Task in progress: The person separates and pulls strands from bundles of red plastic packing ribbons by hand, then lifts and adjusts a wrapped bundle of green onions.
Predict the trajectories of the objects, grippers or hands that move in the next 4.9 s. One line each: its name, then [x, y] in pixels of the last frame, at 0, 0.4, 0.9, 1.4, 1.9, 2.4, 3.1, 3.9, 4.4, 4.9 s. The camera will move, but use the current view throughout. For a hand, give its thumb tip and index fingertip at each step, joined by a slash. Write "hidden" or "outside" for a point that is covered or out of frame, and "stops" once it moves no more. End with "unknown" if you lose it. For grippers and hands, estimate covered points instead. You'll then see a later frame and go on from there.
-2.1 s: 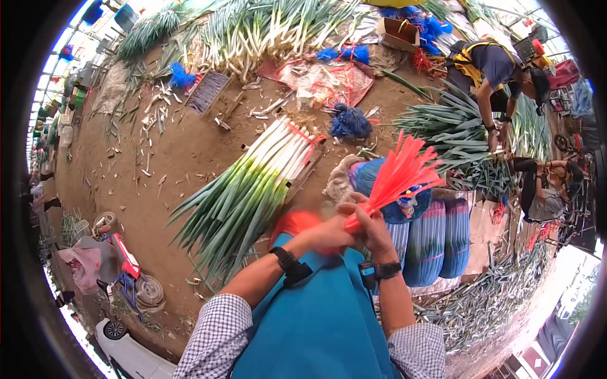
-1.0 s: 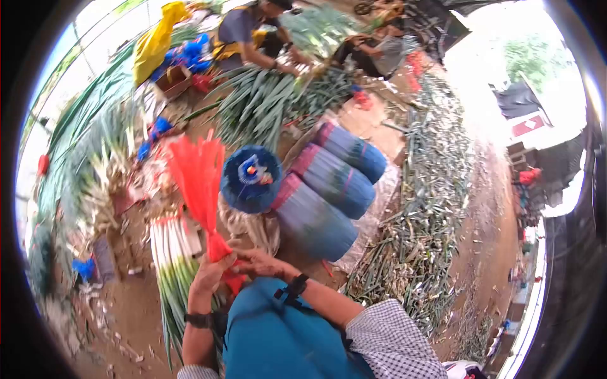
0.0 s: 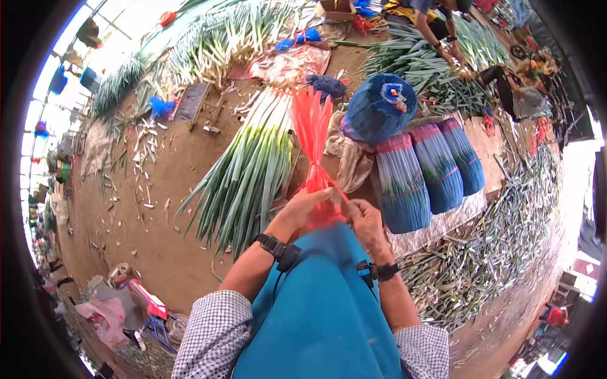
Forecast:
bundle of red plastic ribbons: [318, 189] [314, 213] [312, 265] [365, 288] outside [417, 345] [517, 315] [517, 226] [518, 212] [530, 217]
loose red ribbon strands: hidden [340, 257] [419, 323] [462, 345] [443, 312] [409, 310] [470, 345] [451, 330] [466, 344] [483, 308]
left hand: [329, 191]/[334, 190] [322, 204]/[325, 207] [319, 214]/[324, 217] [440, 247]/[443, 234] unknown
right hand: [350, 206]/[345, 208] [348, 284]/[349, 284] [478, 345]/[475, 342] [477, 357]/[480, 352] [428, 306]/[431, 289] [390, 300]/[390, 299] [464, 359]/[462, 357] [454, 347]/[450, 348] [477, 364]/[475, 364] [493, 317]/[493, 318]

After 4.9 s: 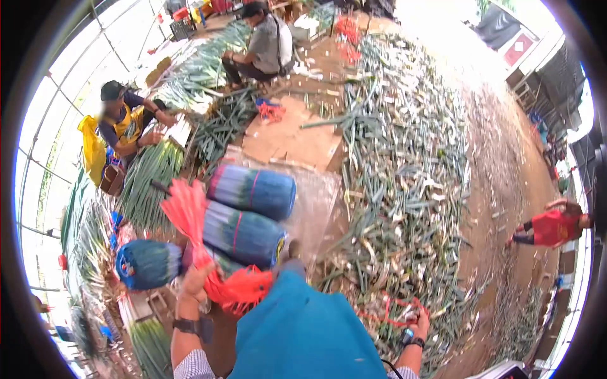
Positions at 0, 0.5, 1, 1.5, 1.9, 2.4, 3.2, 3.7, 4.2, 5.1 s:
bundle of red plastic ribbons: [211, 275] [244, 178] [307, 93] [334, 70] [333, 47] [334, 37] [336, 33] [338, 20] [349, 17] [349, 23]
loose red ribbon strands: [389, 317] [421, 266] [448, 147] [430, 87] [412, 34] [408, 24] outside [360, 14] [352, 25] [347, 35]
left hand: [213, 262]/[216, 264] [250, 166]/[252, 168] [307, 85]/[307, 89] [338, 69]/[337, 71] [336, 46]/[336, 48] [338, 37]/[338, 38] [336, 32]/[337, 33] [338, 20]/[338, 21] [347, 17]/[350, 18] [347, 22]/[347, 25]
right hand: [423, 308]/[421, 310] [456, 237]/[454, 241] [480, 119]/[477, 118] [447, 60]/[443, 59] [436, 10]/[431, 9] outside/[415, 5] outside outside/[365, 1] [356, 9]/[357, 10] [356, 21]/[358, 22]

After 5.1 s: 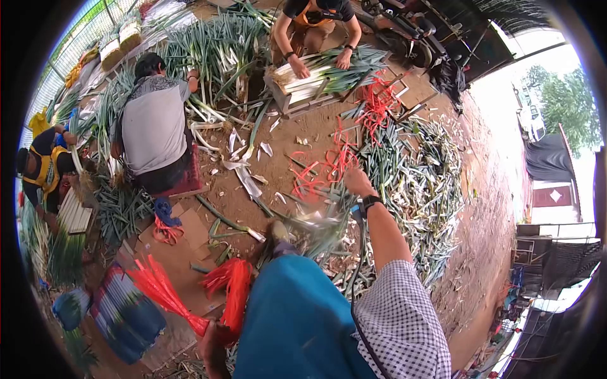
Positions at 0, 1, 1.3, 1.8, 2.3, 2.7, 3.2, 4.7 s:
bundle of red plastic ribbons: [216, 327] [186, 295] [175, 319] [163, 341] [175, 353] [178, 368] outside outside
loose red ribbon strands: [324, 171] [293, 172] stops
left hand: [211, 323]/[214, 321] [188, 295]/[191, 288] [166, 319]/[168, 303] [163, 344]/[158, 332] [176, 353]/[168, 341] [187, 369]/[180, 362] outside outside
right hand: [346, 178]/[350, 179] [224, 292]/[206, 274] [196, 312]/[194, 306] [184, 328]/[175, 324] [183, 332]/[176, 329] [178, 358]/[177, 351] outside unknown

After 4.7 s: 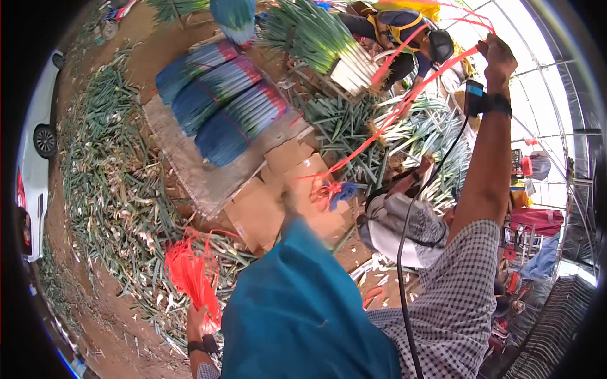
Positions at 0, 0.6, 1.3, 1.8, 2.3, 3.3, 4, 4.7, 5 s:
bundle of red plastic ribbons: [197, 284] [202, 269] [131, 212] [80, 146] [73, 126] [64, 61] [121, 12] outside outside
loose red ribbon strands: [413, 95] [361, 138] [320, 137] stops
single red ribbon strand: hidden hidden hidden hidden hidden [137, 36] [123, 0] outside outside
left hand: [204, 306]/[202, 301] [208, 289]/[207, 287] [128, 204]/[131, 203] [79, 137]/[85, 137] [71, 117]/[74, 116] unknown
right hand: [491, 38]/[490, 36] [377, 121]/[376, 122] [257, 109]/[260, 109] [95, 138]/[95, 133] [71, 118]/[71, 118] [150, 24]/[149, 26] [116, 6]/[117, 9] outside outside

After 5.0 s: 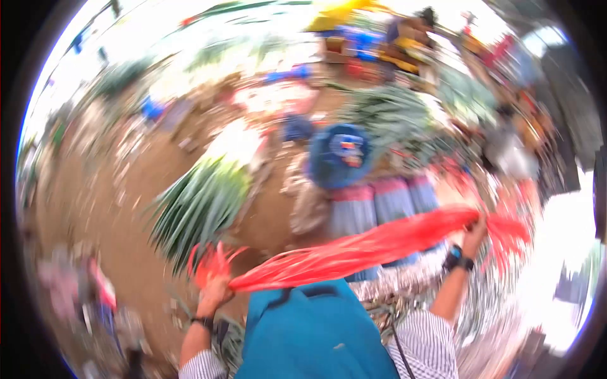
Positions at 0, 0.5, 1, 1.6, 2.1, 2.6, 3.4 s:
bundle of red plastic ribbons: [389, 242] [350, 255] [338, 253] [304, 219] [298, 108] [371, 136] [366, 141]
single red ribbon strand: [420, 236] [419, 296] [374, 289] [346, 263] [344, 313] [313, 320] [346, 319]
left hand: [233, 290]/[233, 287] [268, 251]/[268, 251] [341, 254]/[341, 255] [282, 209]/[284, 209] [289, 122]/[280, 117] [354, 145]/[366, 129] [253, 248]/[249, 242]
right hand: [476, 219]/[478, 213] [393, 268]/[387, 274] [357, 275]/[351, 276] [341, 292]/[345, 284] outside/[329, 378] [307, 375]/[305, 375] [344, 343]/[335, 344]

